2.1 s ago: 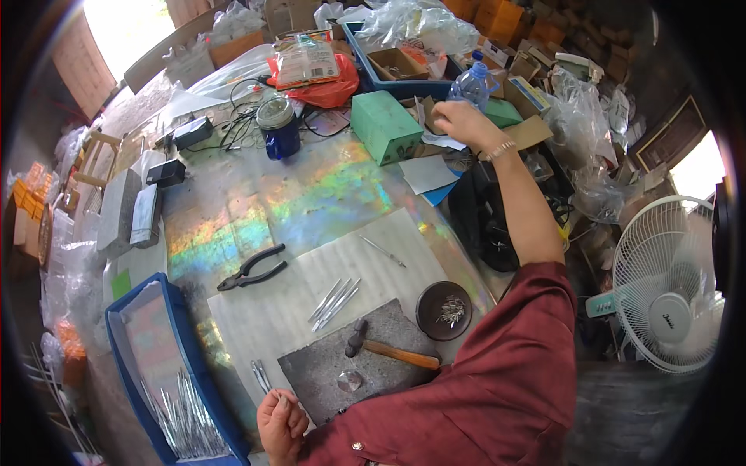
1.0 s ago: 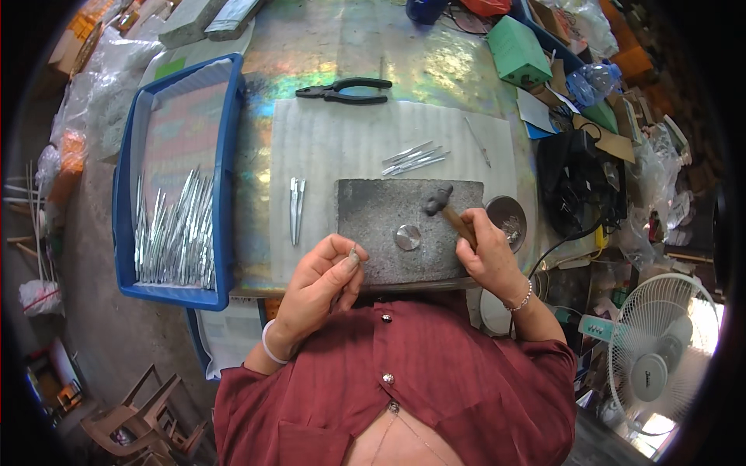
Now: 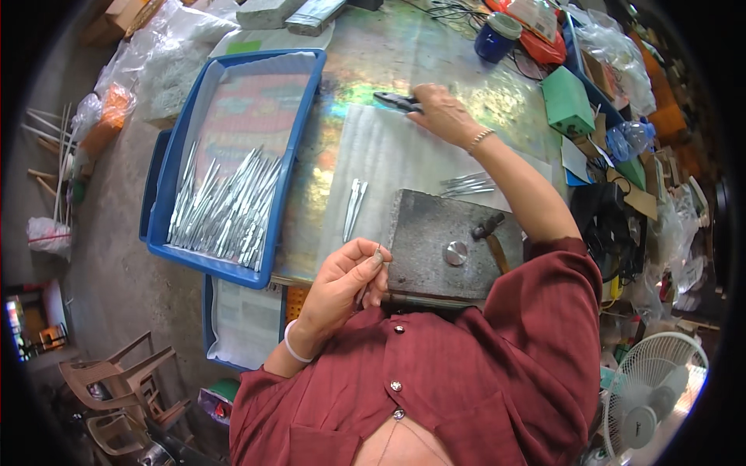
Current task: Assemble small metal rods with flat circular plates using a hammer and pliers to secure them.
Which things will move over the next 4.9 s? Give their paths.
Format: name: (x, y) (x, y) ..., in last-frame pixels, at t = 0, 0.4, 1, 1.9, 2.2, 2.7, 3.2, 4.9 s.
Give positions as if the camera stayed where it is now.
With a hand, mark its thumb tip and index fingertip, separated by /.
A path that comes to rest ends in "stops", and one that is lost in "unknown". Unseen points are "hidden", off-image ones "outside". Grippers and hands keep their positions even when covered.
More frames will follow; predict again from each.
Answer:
black pliers: (407, 104) (470, 223) (444, 280) (439, 289) (436, 291) (420, 296) (408, 324) (407, 286)
slim silver metal rod: (369, 277) (382, 276) (395, 311) (387, 315) (381, 318) hidden hidden hidden
left hand: (373, 257)/(386, 258) (385, 255)/(404, 260) (411, 276)/(431, 292) (406, 280)/(425, 303) (402, 282)/(420, 304) (395, 299)/(397, 296) (381, 321)/(386, 340) (395, 284)/(384, 274)
right hand: (412, 112)/(417, 96) (482, 260)/(471, 267) (451, 326)/(445, 319) (439, 319)/(440, 300) (436, 317)/(443, 299) (422, 322)/(423, 296) (413, 339)/(413, 314) (404, 320)/(396, 303)

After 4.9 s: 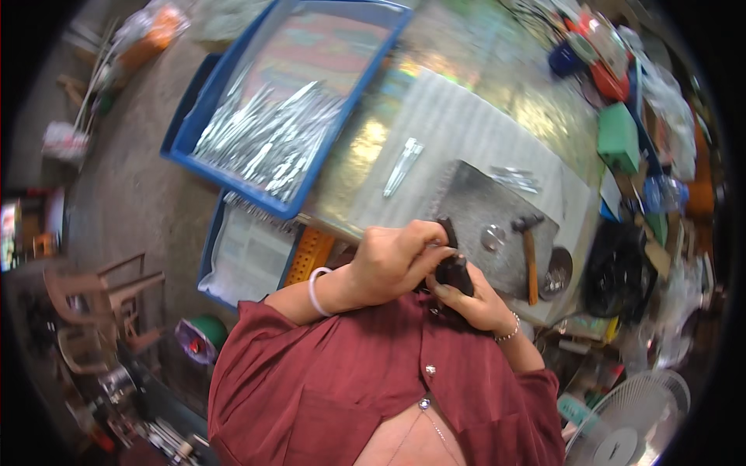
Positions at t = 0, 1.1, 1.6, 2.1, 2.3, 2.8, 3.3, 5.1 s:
ball-peen hammer with wooden handle: (530, 252) (530, 252) (530, 252) (530, 252) (530, 252) (530, 252) (530, 252) (574, 289)
black pliers: (452, 259) (245, 317) (257, 314) (249, 312) (302, 288) (596, 172) (591, 148) (616, 212)
slim silver metal rod: hidden hidden hidden hidden hidden (319, 313) (364, 234) (442, 215)
left hand: (444, 252)/(440, 237) (236, 283)/(237, 282) (168, 339)/(177, 337) (172, 345)/(172, 340) (197, 331)/(185, 320) (320, 316)/(364, 271) (392, 253)/(411, 252) (451, 228)/(453, 230)
right hand: (437, 293)/(433, 274) (263, 324)/(275, 305) (286, 341)/(272, 295) (281, 361)/(271, 303) (332, 333)/(314, 298) (581, 179)/(589, 181) (582, 162)/(591, 159) (567, 291)/(569, 284)

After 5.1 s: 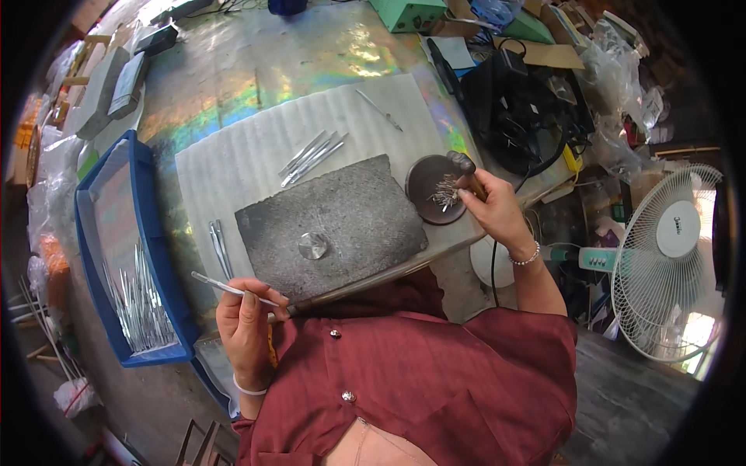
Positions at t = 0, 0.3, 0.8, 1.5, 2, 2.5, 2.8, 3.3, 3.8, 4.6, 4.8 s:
ball-peen hammer with wooden handle: (472, 182) (464, 194) (429, 173) (439, 120) stops
black pliers: (442, 66) (442, 66) (442, 66) (445, 60) (464, 32) outside outside outside outside (439, 65) (446, 69)
slim silver metal rod: (235, 291) (240, 291) (244, 288) (237, 284) (236, 280) (234, 278) stops
white paper slip with QR code: (475, 19) (475, 19) (475, 19) (475, 19) (475, 19) (475, 19) (475, 19) (475, 19) (475, 19) (475, 19) (462, 9)
left hand: (248, 294)/(261, 286) (256, 292)/(268, 288) (256, 289)/(268, 286) (251, 282)/(261, 281) (248, 278)/(259, 279) (246, 275)/(257, 277) (251, 277)/(261, 274) (246, 275)/(258, 275) (247, 271)/(260, 272) unknown
right hand: (463, 193)/(462, 184) (450, 200)/(454, 185) (433, 181)/(434, 164) (438, 73)/(453, 63) (454, 43)/(471, 37) (451, 6)/(458, 4) (449, 6)/(459, 2) (455, 2)/(465, 4) (447, 7)/(454, 3) (436, 82)/(443, 66) (459, 36)/(463, 27)

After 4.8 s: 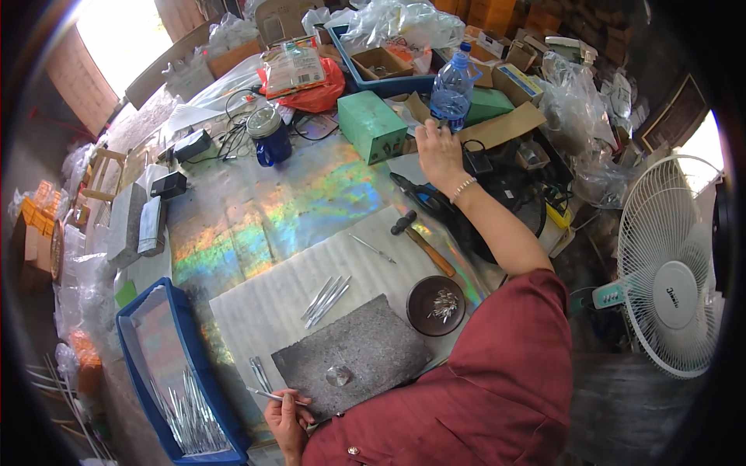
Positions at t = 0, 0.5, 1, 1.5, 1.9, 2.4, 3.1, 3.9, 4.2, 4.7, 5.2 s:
black pliers: (417, 196) (417, 196) (414, 193) (412, 190) (398, 176) (355, 179) (363, 182) stops
slim silver metal rod: (276, 397) (282, 397) (282, 404) (279, 398) (279, 399) (281, 408) (287, 419) (291, 419) (292, 415) stops
white paper slip with QR code: (415, 128) (356, 95) (333, 172) (344, 177) stops
left hand: (285, 395)/(295, 395) (287, 393)/(296, 393) (291, 401)/(298, 399) (292, 397)/(299, 395) (291, 397)/(299, 395) (294, 406)/(301, 404) (304, 418)/(309, 412) (306, 418)/(312, 412) (308, 416)/(314, 410) stops
right hand: (422, 151)/(423, 139) (380, 94)/(383, 88) (365, 192)/(364, 189) (418, 200)/(421, 178) (404, 187)/(406, 167) (369, 186)/(370, 171) (439, 249)/(437, 235) (440, 309)/(441, 301) (441, 303)/(441, 297) (442, 293)/(443, 291) (440, 294)/(437, 288)

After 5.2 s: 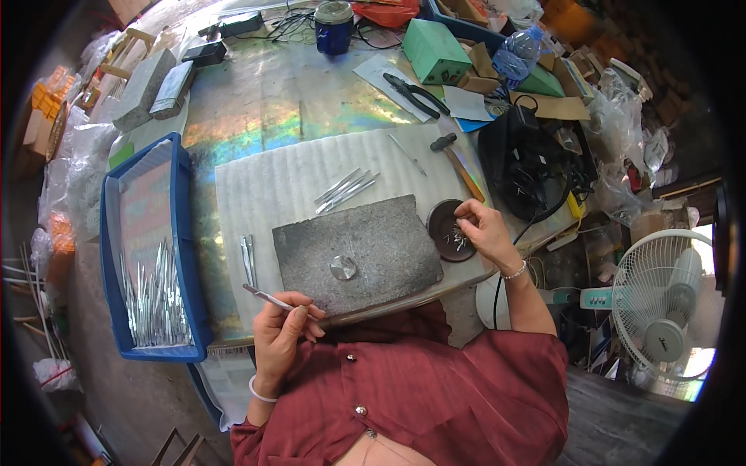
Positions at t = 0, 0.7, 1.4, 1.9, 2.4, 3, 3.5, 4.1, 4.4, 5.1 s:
ball-peen hammer with wooden handle: (459, 165) (459, 165) (459, 165) (459, 165) (459, 165) (459, 165) (461, 160) (350, 265) (328, 264) (319, 259)
slim silver metal rod: (277, 302) (276, 300) (280, 293) (283, 290) (282, 292) (289, 302) (276, 288) (247, 297) (250, 293) (253, 283)
round silver metal disc: (343, 268) (343, 268) (343, 268) (343, 268) (343, 268) (343, 268) (343, 268) (327, 275) (320, 278) (316, 273)
tiny metal pin: (457, 221) (328, 298) (320, 306) (320, 305) (318, 310) (331, 321) (321, 303) (290, 305) (292, 301) (295, 287)
left hand: (301, 309)/(306, 299) (295, 302)/(306, 295) (287, 297)/(297, 288) (291, 296)/(300, 287) (291, 299)/(298, 290) (297, 309)/(304, 304) (289, 294)/(294, 289) (265, 300)/(270, 296) (271, 295)/(275, 292) (278, 285)/(279, 279)
right hand: (461, 222)/(460, 215) (344, 299)/(336, 296) (332, 305)/(324, 299) (330, 309)/(328, 290) (326, 311)/(329, 294) (350, 305)/(341, 284) (463, 162)/(464, 150) (349, 284)/(336, 254) (332, 284)/(314, 256) (325, 290)/(317, 252)

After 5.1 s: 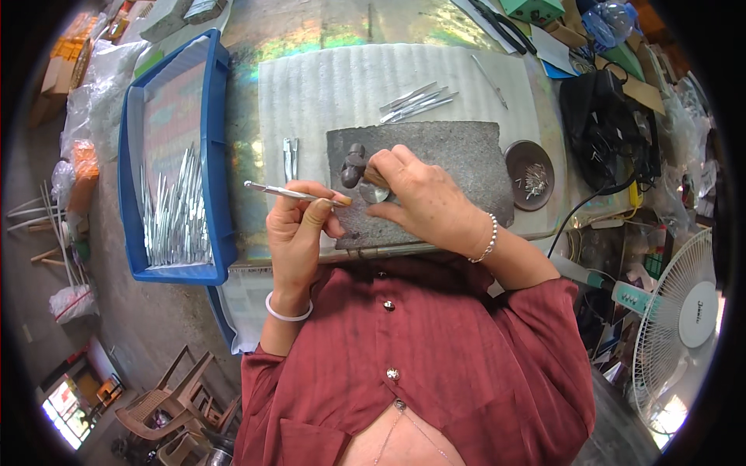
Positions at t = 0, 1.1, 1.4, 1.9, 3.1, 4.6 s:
ball-peen hammer with wooden handle: (378, 175) (437, 155) (438, 155) (378, 217) (442, 233) (480, 206)
slim silver metal rod: (295, 195) (328, 184) (334, 187) hidden (387, 205) (334, 186)
tiny metal pin: (346, 205) (370, 190) (372, 190) hidden hidden hidden
left hand: (326, 199)/(328, 193) (357, 188)/(362, 184) (358, 188)/(364, 186) (379, 213)/(386, 196) (373, 203)/(383, 194) (370, 208)/(372, 205)
right hand: (380, 213)/(378, 166) (433, 184)/(423, 158) (433, 183)/(422, 156) (383, 236)/(382, 210) (472, 263)/(450, 205) (485, 233)/(471, 178)

